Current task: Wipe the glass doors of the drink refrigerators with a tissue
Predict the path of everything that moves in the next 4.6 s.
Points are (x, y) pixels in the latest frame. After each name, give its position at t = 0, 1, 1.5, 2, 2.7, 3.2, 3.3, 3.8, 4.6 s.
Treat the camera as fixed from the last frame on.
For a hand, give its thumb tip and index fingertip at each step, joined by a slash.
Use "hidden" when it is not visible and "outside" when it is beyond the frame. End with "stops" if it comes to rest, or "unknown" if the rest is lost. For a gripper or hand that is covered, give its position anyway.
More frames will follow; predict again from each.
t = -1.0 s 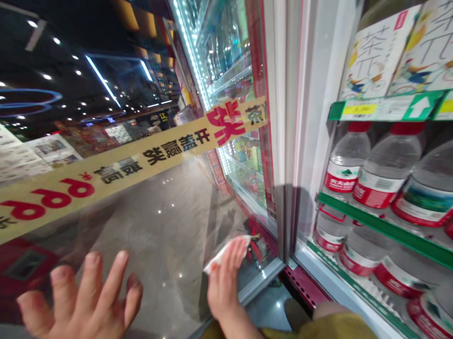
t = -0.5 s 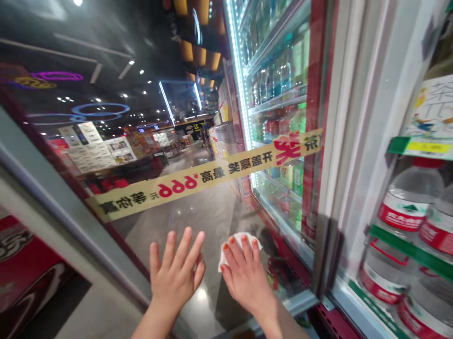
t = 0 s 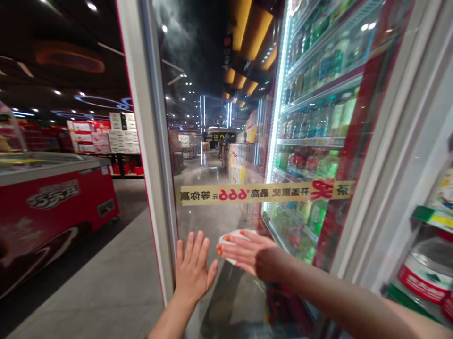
white tissue: (238, 244) (297, 259) (321, 265) (315, 250) (262, 208) (272, 190) (320, 191) (229, 176) (216, 166)
glass refrigerator door with yellow banner: (251, 174) (251, 174) (249, 175) (250, 176) (246, 170) (248, 167) (246, 170) (250, 165) (258, 160)
left hand: (213, 254)/(208, 239) (216, 250)/(212, 235) (217, 250)/(214, 234) (216, 251)/(213, 234) (213, 244)/(219, 232) (220, 229)/(218, 213) (221, 229)/(217, 213) (217, 228)/(216, 213) (226, 198)/(217, 170)

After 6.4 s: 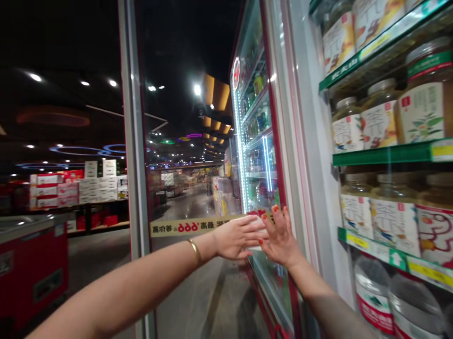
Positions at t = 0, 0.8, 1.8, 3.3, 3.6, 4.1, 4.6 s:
white tissue: (253, 229) (256, 214) (197, 218) (252, 170) (251, 144) (257, 227) (192, 245)
left hand: (252, 231)/(266, 221) (248, 229)/(264, 216) (194, 221)/(201, 203) (247, 167)/(252, 150) (248, 146)/(252, 129) (254, 242)/(266, 229) (195, 258)/(199, 240)
right hand: (259, 234)/(262, 218) (264, 232)/(273, 213) (249, 221)/(246, 202) (257, 220)/(257, 206) (259, 221)/(259, 207) (268, 217)/(278, 197) (243, 240)/(235, 225)

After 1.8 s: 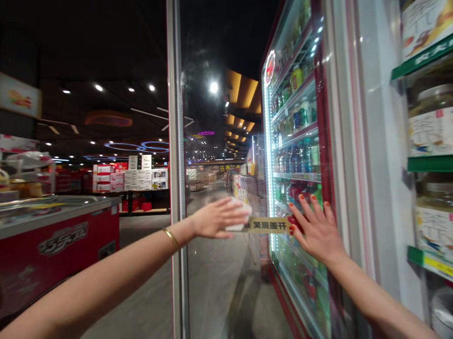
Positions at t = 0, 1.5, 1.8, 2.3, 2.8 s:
white tissue: (237, 214) (297, 171) (298, 143) (302, 232) (231, 239)
left hand: (235, 217)/(239, 200) (292, 167)/(297, 149) (295, 145)/(299, 128) (299, 246)/(312, 235) (232, 252)/(237, 235)
right hand: (290, 224)/(290, 204) (300, 224)/(305, 209) (303, 225)/(309, 211) (316, 222)/(333, 203) (282, 242)/(275, 225)

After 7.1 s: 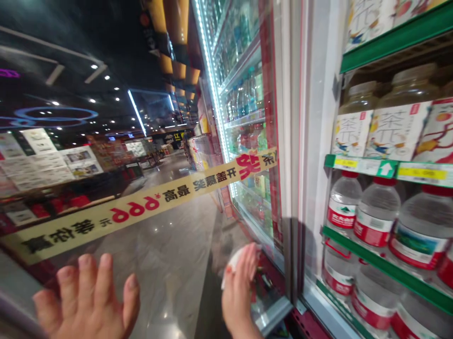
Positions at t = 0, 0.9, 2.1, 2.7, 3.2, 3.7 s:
white tissue: (238, 263) (205, 203) (222, 100) outside (162, 171) (209, 268)
glass refrigerator door with yellow banner: hidden (161, 179) (164, 170) (173, 168) (174, 167) (178, 176)
right hand: (224, 271)/(229, 254) (202, 222)/(200, 196) (195, 138)/(205, 92) outside (169, 193)/(147, 161) (217, 265)/(204, 244)

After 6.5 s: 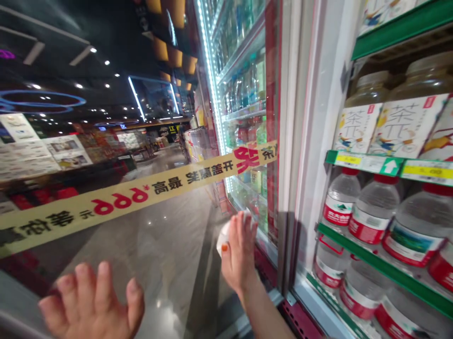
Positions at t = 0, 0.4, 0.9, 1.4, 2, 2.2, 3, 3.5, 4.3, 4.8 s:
white tissue: (230, 235) (172, 312) (67, 320) (88, 258) (78, 242) (155, 286) (188, 197) (199, 180) (163, 90) (108, 205)
glass refrigerator door with yellow banner: hidden (176, 165) (183, 159) (181, 162) (172, 158) (175, 155) (175, 151) (174, 148) (173, 148) (183, 148)
right hand: (224, 236)/(230, 216) (182, 311)/(160, 314) (93, 321)/(45, 335) (107, 264)/(55, 250) (238, 189)/(232, 166) (236, 191)/(233, 167) (240, 189)/(233, 171) (245, 184)/(248, 162) (248, 183)/(246, 163) (244, 183)/(238, 164)

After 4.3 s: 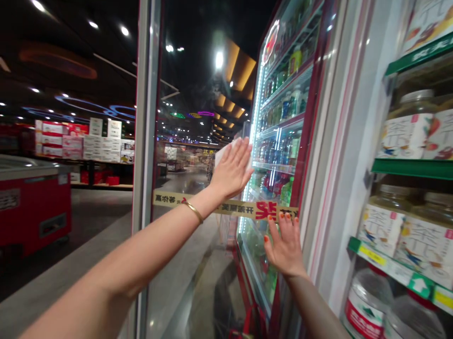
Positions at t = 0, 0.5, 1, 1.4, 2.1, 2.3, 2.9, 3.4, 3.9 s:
white tissue: (228, 157) (165, 215) (167, 233) (194, 311) (151, 306) (146, 236) outside (200, 291) (180, 315)
glass refrigerator door with yellow banner: (216, 186) (223, 188) (220, 191) (219, 194) (218, 196) (217, 198) (217, 199) (220, 197) (220, 195)
left hand: (253, 183)/(257, 159) (192, 228)/(179, 212) (199, 245)/(191, 229) (212, 324)/(222, 309) (171, 305)/(162, 291) (169, 242)/(157, 224) outside/(143, 337) (209, 314)/(222, 300) (176, 304)/(186, 271)
right hand: (267, 237)/(270, 221) (263, 235)/(263, 219) (264, 234)/(263, 219) (265, 235)/(263, 220) (266, 241)/(264, 222) (266, 243)/(264, 223) (265, 244)/(265, 223) (265, 238)/(265, 222) outside/(198, 297)

